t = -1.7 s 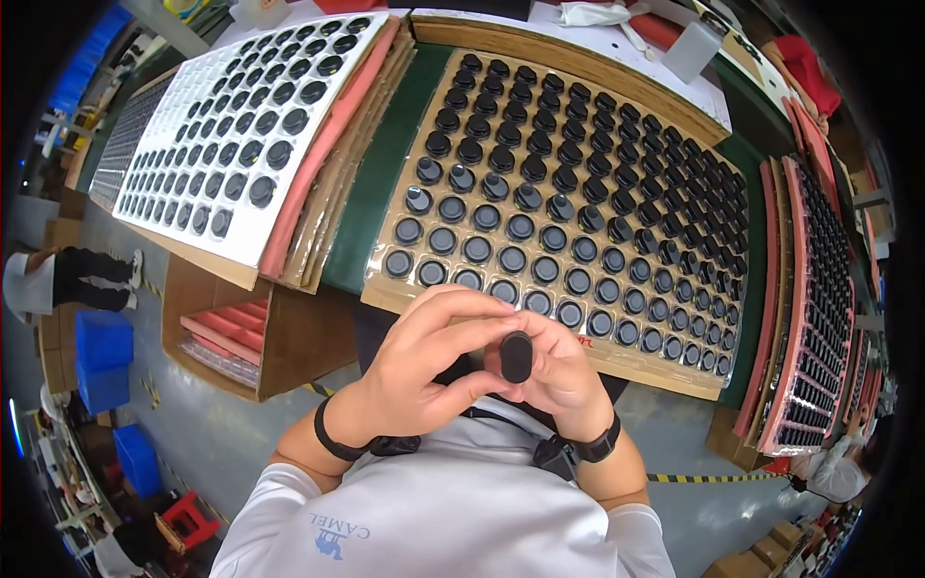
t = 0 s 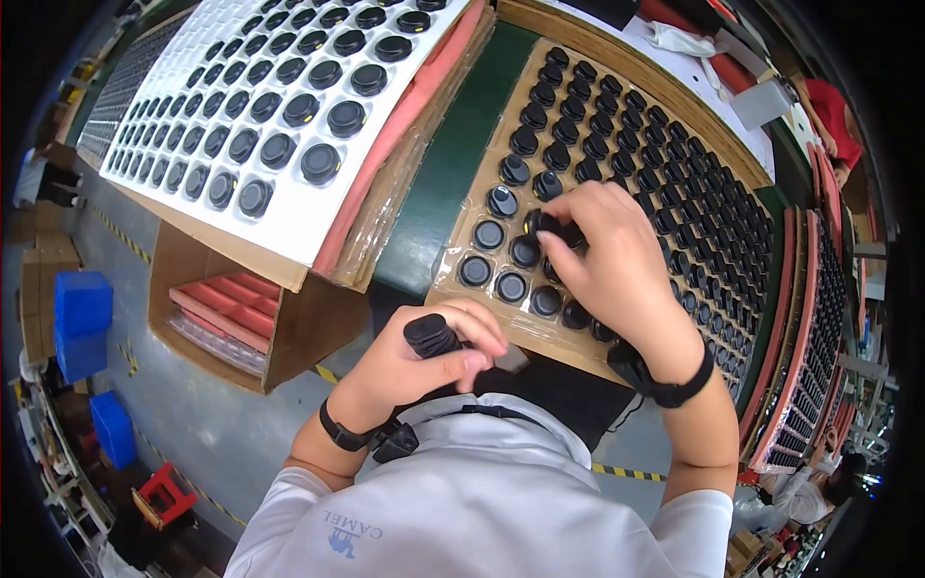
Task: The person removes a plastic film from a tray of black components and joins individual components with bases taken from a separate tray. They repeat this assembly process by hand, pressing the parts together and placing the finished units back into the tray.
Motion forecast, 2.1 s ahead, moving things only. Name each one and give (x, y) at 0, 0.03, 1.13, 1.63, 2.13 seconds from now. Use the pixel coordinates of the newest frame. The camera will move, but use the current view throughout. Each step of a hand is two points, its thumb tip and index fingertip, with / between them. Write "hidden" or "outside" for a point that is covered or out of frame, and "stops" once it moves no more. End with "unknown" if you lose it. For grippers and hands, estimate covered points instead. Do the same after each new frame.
stack of black caps: (432, 337) (430, 335) (489, 370) (504, 401) (495, 401)
round black base: (541, 227) (536, 237) (584, 378) (603, 387) (591, 382)
glossy black cap: hidden hidden (604, 356) (587, 373) (575, 368)
left hand: (488, 360)/(495, 356) (488, 359)/(496, 354) (554, 400)/(550, 336) (556, 396)/(560, 345) (550, 394)/(554, 343)
right hand: (556, 244)/(558, 218) (556, 255)/(558, 227) (635, 351)/(586, 331) (581, 379)/(595, 338) (574, 370)/(574, 341)

